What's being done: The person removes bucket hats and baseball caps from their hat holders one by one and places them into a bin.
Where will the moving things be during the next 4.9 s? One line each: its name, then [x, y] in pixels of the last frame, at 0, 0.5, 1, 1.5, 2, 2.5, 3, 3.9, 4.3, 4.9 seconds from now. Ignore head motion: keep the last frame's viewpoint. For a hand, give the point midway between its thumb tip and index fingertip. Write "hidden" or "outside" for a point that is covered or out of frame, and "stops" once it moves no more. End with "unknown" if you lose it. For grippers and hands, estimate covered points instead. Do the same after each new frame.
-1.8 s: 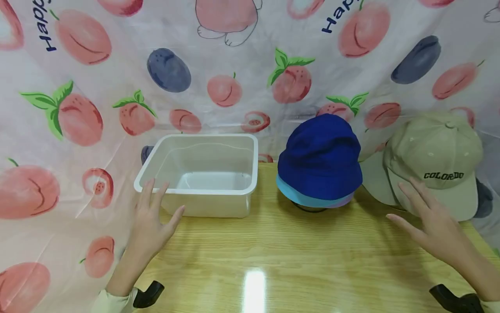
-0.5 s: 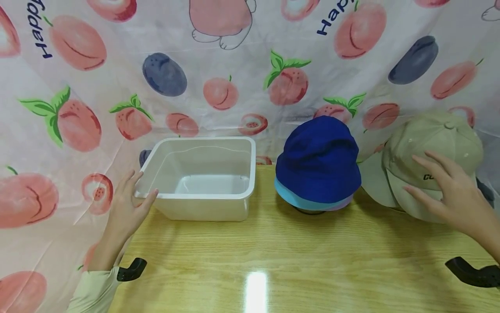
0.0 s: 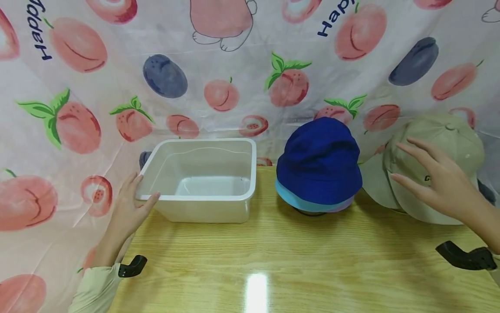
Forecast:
right hand: [393, 161] [375, 153] [358, 144] [343, 136] [334, 133] [326, 133] [320, 138] [319, 143] [323, 137] [325, 132]

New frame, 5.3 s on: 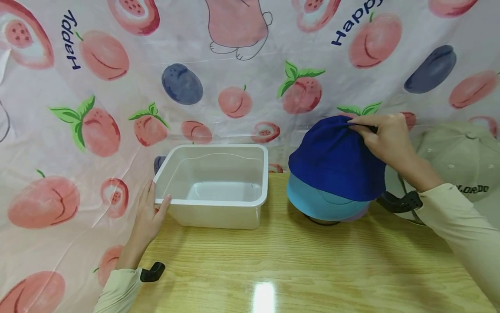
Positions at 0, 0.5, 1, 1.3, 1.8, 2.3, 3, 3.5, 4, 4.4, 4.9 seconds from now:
dark blue bucket hat: [337, 159] [343, 147] [342, 136] [337, 132] [325, 125] [305, 123] [276, 126] [259, 130] [245, 134] [236, 139] [232, 146]
right hand: [349, 124] [357, 109] [358, 95] [354, 88] [340, 78] [320, 75] [288, 79] [270, 84] [255, 90] [245, 97] [238, 106]

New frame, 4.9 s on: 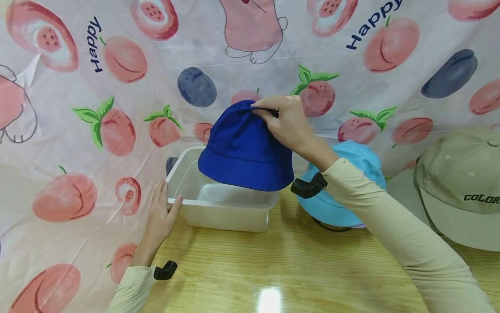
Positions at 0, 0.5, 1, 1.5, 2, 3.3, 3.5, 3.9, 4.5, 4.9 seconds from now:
dark blue bucket hat: [246, 147] [232, 153] [227, 163] [233, 167] [236, 172] [236, 178] [237, 178] [237, 179] [237, 181] [239, 183]
right hand: [253, 108] [236, 116] [228, 130] [235, 135] [241, 141] [243, 155] [236, 159] [238, 161] [241, 166] [244, 174]

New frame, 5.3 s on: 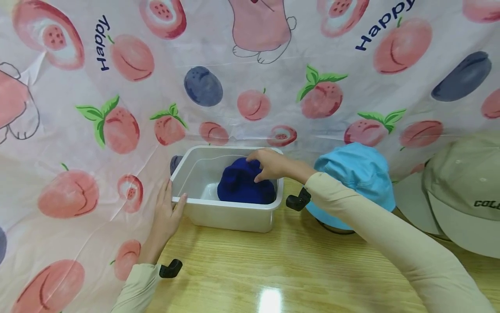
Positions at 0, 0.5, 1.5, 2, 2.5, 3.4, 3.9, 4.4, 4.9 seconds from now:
right hand: [252, 170] [260, 166] [286, 159] [303, 156] [317, 156] [341, 159] [348, 158] [350, 154] [354, 149]

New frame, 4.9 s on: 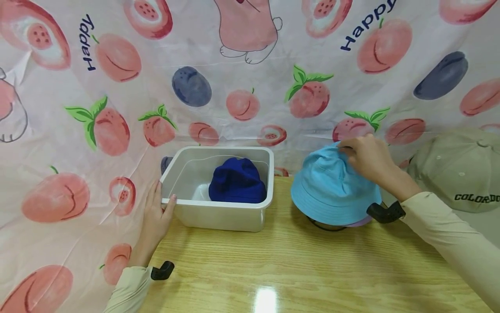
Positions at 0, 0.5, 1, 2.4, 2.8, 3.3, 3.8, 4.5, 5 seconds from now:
light blue bucket hat: [336, 184] [335, 179] [342, 164] [315, 139] [301, 139] [284, 143] [265, 143] [239, 147] [219, 147]
right hand: [340, 147] [348, 139] [362, 118] [336, 81] [318, 80] [296, 85] [277, 88] [247, 97] [230, 102]

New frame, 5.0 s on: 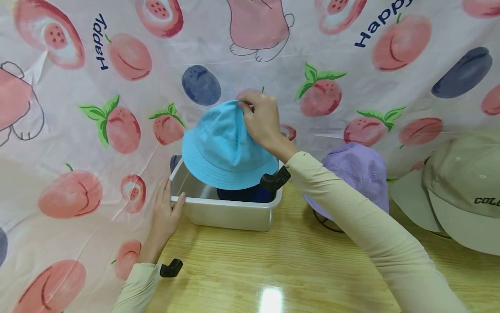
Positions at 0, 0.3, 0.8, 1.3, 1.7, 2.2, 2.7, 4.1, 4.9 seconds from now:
light blue bucket hat: [229, 146] [228, 157] [232, 175] [230, 178] [236, 179] stops
right hand: [240, 101] [239, 113] [231, 145] [232, 149] [243, 155] [236, 168] [247, 163] [296, 152] [331, 156]

